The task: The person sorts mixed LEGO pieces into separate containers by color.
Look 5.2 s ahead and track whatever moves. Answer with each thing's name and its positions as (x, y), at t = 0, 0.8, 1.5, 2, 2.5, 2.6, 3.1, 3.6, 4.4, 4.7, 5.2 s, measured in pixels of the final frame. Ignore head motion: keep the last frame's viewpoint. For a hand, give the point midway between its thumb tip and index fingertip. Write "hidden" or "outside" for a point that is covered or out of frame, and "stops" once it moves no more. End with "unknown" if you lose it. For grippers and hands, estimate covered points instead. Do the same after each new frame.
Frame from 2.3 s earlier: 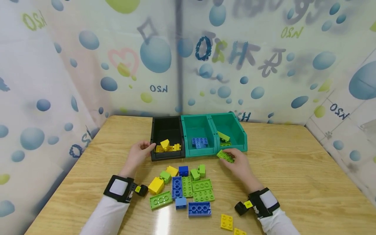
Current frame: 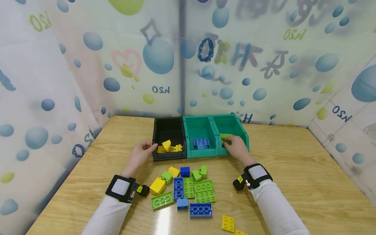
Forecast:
blue 2x4 LEGO brick: (201, 210) (201, 210) (201, 210) (201, 210) (201, 210) (201, 210) (201, 210) (201, 210) (200, 209) (200, 205) (206, 178)
right hand: (221, 141) (225, 142) (218, 151) (212, 161) (201, 185) (200, 192) (196, 206) (197, 212) (196, 211) (196, 207) (203, 180)

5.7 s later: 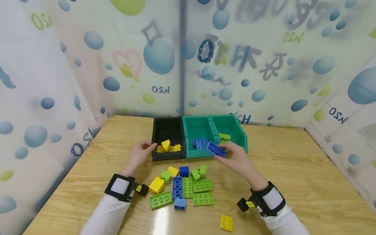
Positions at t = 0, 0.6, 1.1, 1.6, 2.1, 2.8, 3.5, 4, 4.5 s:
blue 2x4 LEGO brick: (216, 150) (202, 139) (199, 139) (197, 140) (197, 142) stops
right hand: (213, 153) (200, 141) (197, 140) (197, 144) (199, 149) (202, 150) (203, 168) (202, 172) (197, 174)

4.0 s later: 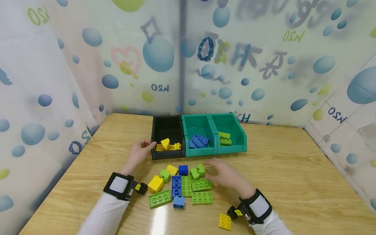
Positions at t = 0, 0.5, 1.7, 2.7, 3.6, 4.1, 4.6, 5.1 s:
small lime green LEGO brick: (201, 170) (201, 171) (206, 165) (227, 139) (227, 140) (224, 141) stops
right hand: (201, 171) (196, 172) (201, 164) (223, 138) (223, 139) (220, 140) (220, 139) (222, 142)

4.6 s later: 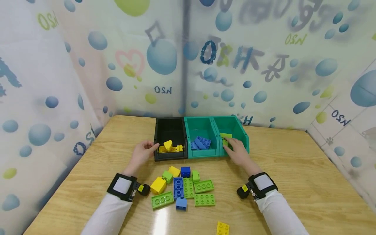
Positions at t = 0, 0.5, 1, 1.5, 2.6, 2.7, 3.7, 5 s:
yellow square LEGO plate: (223, 229) (223, 229) (223, 229) (223, 229) (223, 229) (223, 229) (218, 230) (220, 166)
right hand: (223, 141) (224, 145) (217, 156) (210, 174) (205, 233) (206, 233) outside (213, 167)

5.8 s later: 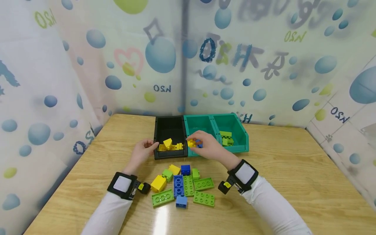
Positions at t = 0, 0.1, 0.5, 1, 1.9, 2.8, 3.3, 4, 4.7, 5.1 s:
yellow square LEGO plate: (192, 143) (188, 144) (181, 145) stops
right hand: (186, 144) (181, 145) (175, 145) (174, 142) (174, 147) (187, 138) (192, 151) (199, 163) (196, 177) (195, 181)

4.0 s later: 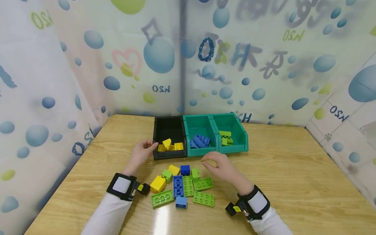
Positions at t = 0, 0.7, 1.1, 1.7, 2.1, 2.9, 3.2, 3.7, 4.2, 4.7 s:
lime green LEGO plate: (203, 184) (203, 184) (202, 184) (203, 184) (203, 183) (211, 171) (214, 165) (224, 145) (226, 135) (225, 132)
right hand: (199, 163) (195, 177) (195, 181) (199, 186) (198, 185) (207, 172) (210, 166) (220, 145) (223, 134) (223, 132)

